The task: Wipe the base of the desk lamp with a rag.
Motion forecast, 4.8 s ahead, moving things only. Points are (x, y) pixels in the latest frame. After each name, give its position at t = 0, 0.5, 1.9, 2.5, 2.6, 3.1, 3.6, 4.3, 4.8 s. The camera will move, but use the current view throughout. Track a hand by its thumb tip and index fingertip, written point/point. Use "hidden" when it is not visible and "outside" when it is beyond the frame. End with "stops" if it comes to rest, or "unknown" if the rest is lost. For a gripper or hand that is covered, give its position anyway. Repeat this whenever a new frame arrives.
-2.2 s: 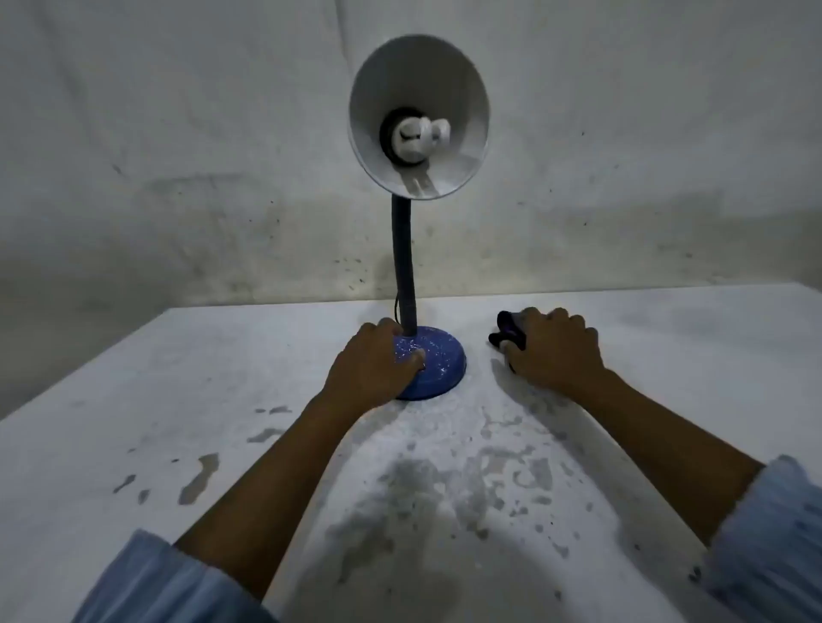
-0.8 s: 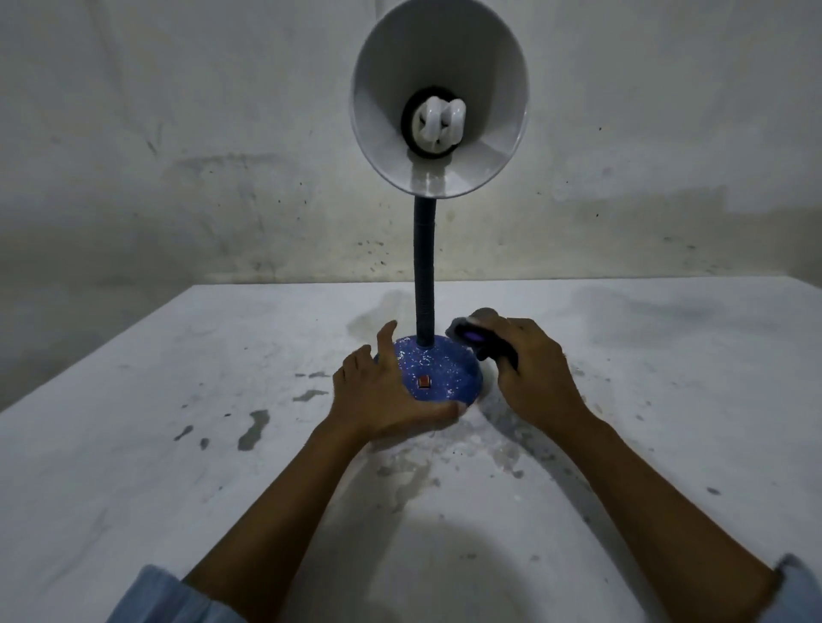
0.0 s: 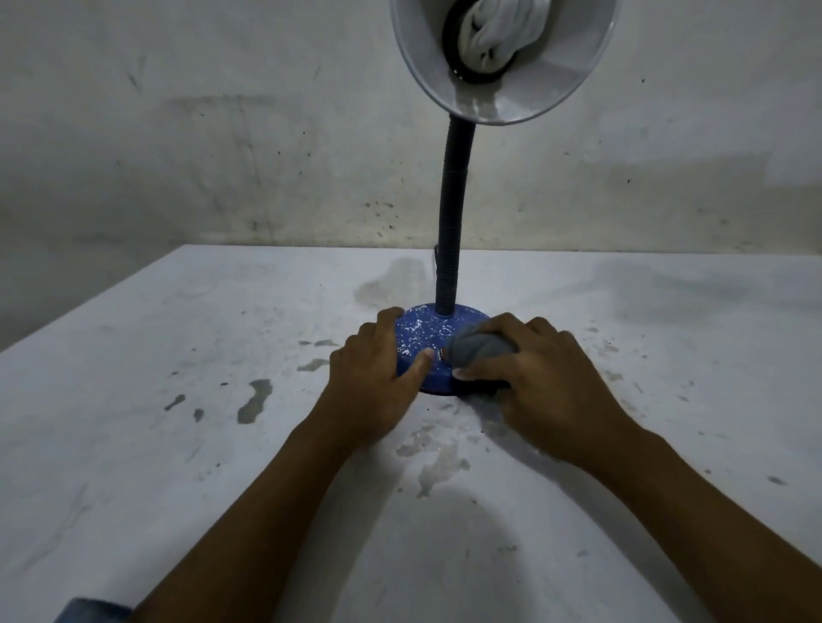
gray rag with dark trim: (482, 352) (512, 334) (494, 347) (499, 310) (499, 305) (472, 288) (496, 322) (482, 322) (472, 341)
right hand: (481, 393)/(452, 370) (516, 356)/(480, 326) (499, 371)/(468, 346) (503, 319)/(482, 298) (501, 313)/(489, 298) (483, 298)/(463, 280) (497, 334)/(463, 313) (482, 337)/(448, 311) (484, 385)/(451, 365)

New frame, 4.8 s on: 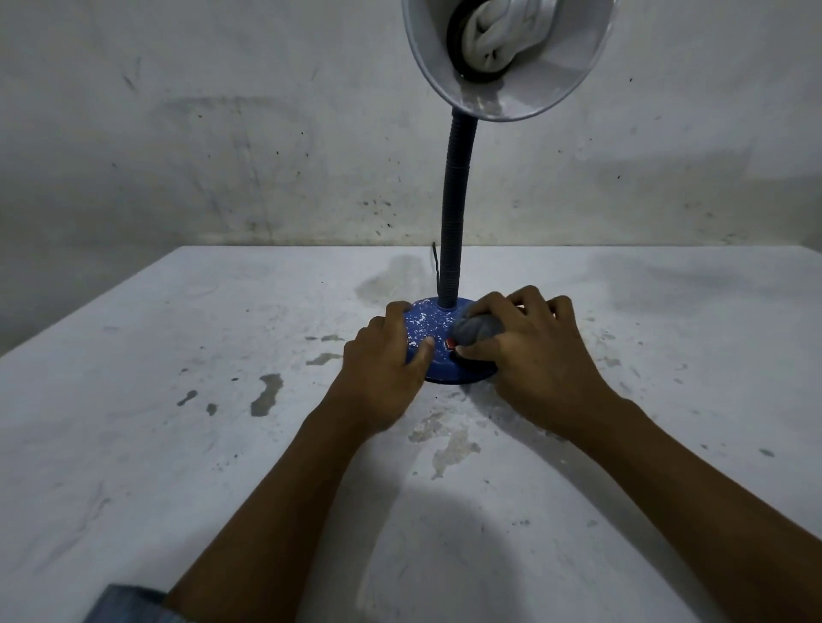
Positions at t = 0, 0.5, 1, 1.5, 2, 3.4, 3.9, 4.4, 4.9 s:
gray rag with dark trim: (477, 331) (485, 322) (492, 316) (482, 319) (484, 326) (472, 326) (481, 327) (479, 327) (477, 301)
right hand: (489, 374)/(457, 356) (473, 345)/(455, 317) (474, 347)/(460, 311) (474, 343)/(455, 317) (482, 355)/(457, 341) (474, 378)/(458, 359) (479, 351)/(455, 338) (490, 349)/(458, 342) (480, 341)/(463, 326)

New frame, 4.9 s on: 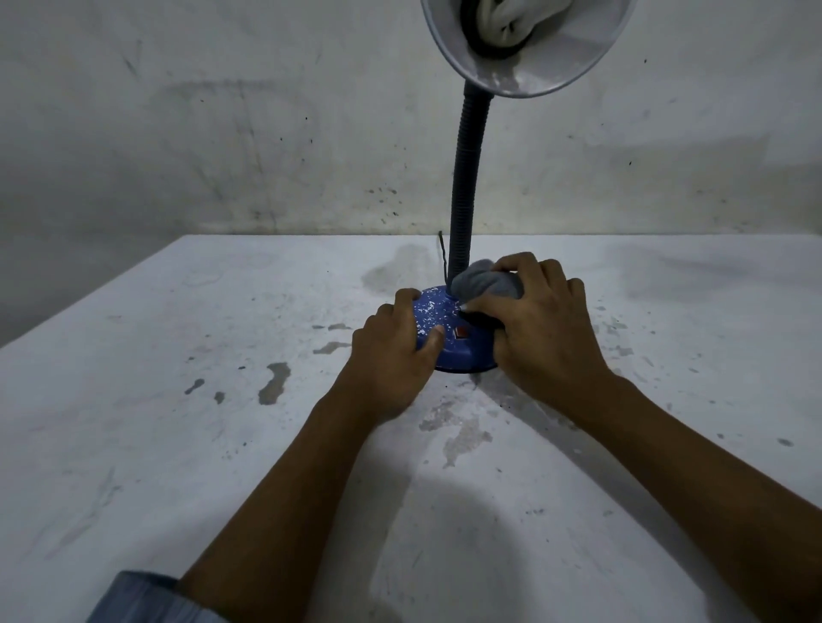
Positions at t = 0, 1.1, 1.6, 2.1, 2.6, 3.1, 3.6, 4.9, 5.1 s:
gray rag with dark trim: (487, 288) (460, 303) (468, 307) (476, 310) (494, 304) (486, 301) (497, 301) (464, 327) (483, 305)
left hand: (440, 324)/(421, 289) (439, 321)/(419, 288) (439, 320)/(419, 288) (440, 324)/(421, 292) (441, 324)/(421, 293) (440, 325)/(419, 291) (440, 325)/(421, 292) (457, 310)/(423, 271) (452, 280)/(422, 261)
right hand: (490, 329)/(472, 313) (475, 326)/(453, 329) (479, 324)/(453, 327) (490, 327)/(457, 324) (497, 321)/(471, 307) (505, 315)/(473, 317) (526, 312)/(488, 318) (435, 369)/(449, 275) (468, 320)/(472, 266)

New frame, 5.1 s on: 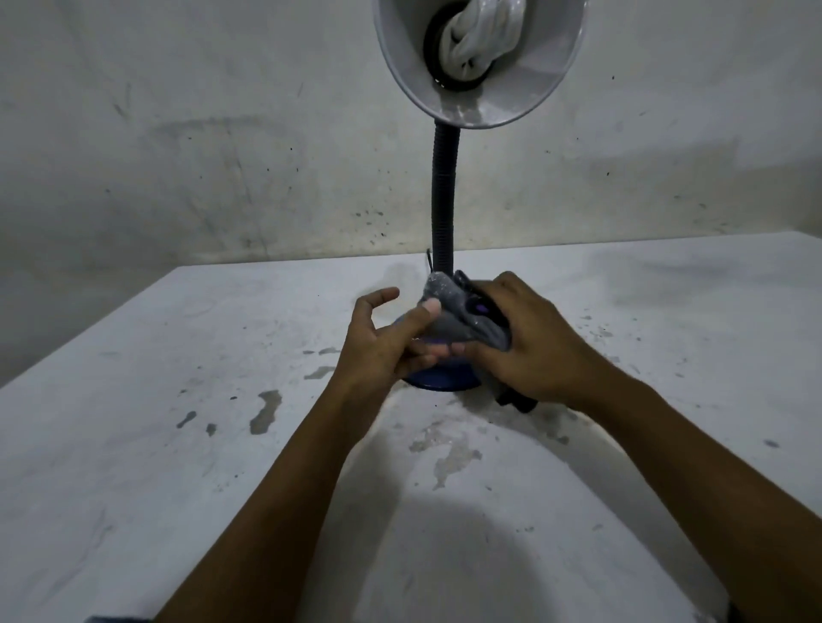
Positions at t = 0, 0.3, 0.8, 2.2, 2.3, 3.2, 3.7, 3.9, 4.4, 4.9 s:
gray rag with dark trim: (466, 324) (501, 320) (500, 320) (484, 323) (490, 341) (475, 350) (469, 321) (462, 319) (444, 319) (452, 314)
left hand: (433, 302)/(405, 283) (426, 337)/(388, 293) (427, 347)/(390, 304) (455, 372)/(399, 305) (457, 374)/(400, 306) (413, 342)/(393, 305) (396, 335)/(386, 304) (395, 332)/(386, 303) (382, 324)/(366, 298) (384, 323)/(366, 296)
right hand: (452, 340)/(454, 286) (500, 331)/(495, 291) (506, 338)/(485, 297) (506, 337)/(459, 324) (508, 354)/(457, 347) (480, 364)/(437, 346) (473, 339)/(436, 312) (461, 334)/(425, 315) (452, 332)/(414, 317) (452, 336)/(417, 318)

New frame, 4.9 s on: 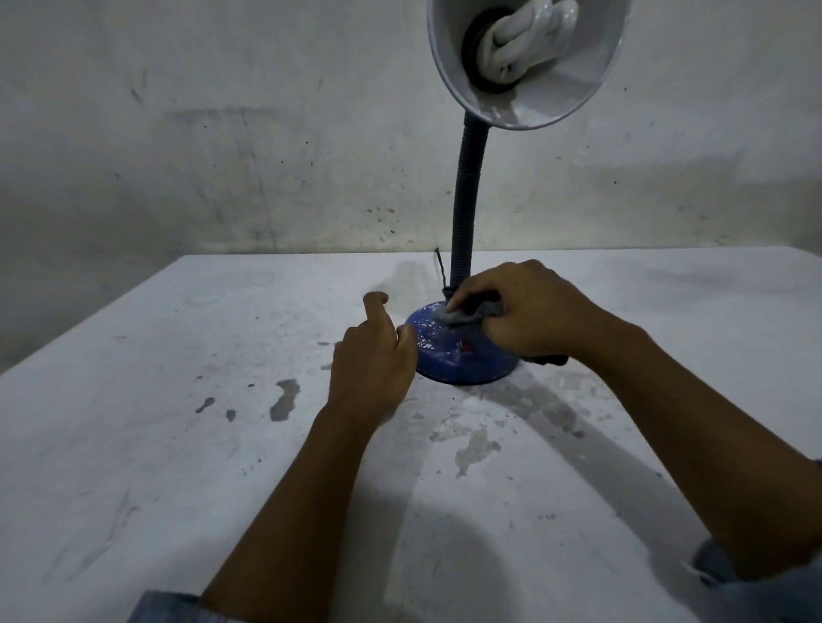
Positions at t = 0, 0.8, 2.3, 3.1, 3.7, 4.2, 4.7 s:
gray rag with dark trim: (475, 310) (490, 341) (471, 335) (475, 342) (502, 345) (476, 333) (473, 349)
right hand: (475, 331)/(441, 312) (504, 353)/(462, 343) (472, 346)/(444, 350) (462, 333)/(444, 343) (508, 353)/(471, 352) (477, 338)/(446, 331) (484, 351)/(439, 354)

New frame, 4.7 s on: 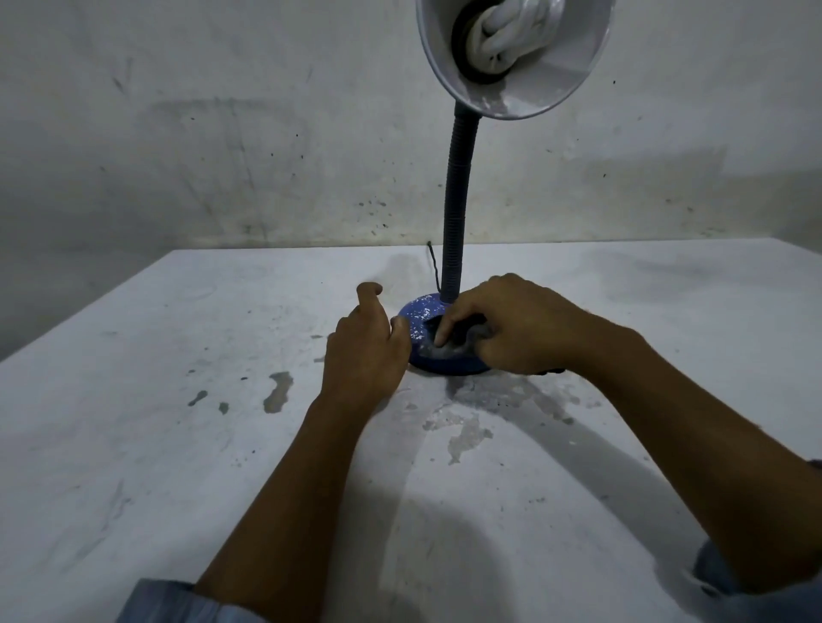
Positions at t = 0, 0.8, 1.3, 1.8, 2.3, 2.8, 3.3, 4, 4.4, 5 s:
blue gooseneck desk lamp: (457, 175) (457, 175) (466, 173) (476, 172) (476, 172) (486, 165) (486, 165) (477, 171) stops
gray rag with dark trim: (464, 339) (498, 333) (508, 327) (497, 333) (509, 338) (485, 302) (474, 304) (472, 337) (458, 344) (465, 319)
left hand: (398, 311)/(381, 285) (403, 317)/(386, 292) (418, 306)/(398, 296) (450, 312)/(429, 295) (436, 312)/(422, 293) (484, 288)/(495, 295) (468, 277)/(474, 264) (488, 348)/(488, 301) (467, 347)/(475, 314) (491, 320)/(479, 293)
right hand: (474, 341)/(431, 344) (511, 338)/(479, 318) (517, 336)/(493, 310) (506, 340)/(476, 315) (516, 350)/(478, 332) (492, 285)/(468, 295) (489, 286)/(478, 293) (541, 313)/(521, 306) (525, 325)/(514, 317) (530, 321)/(514, 314)

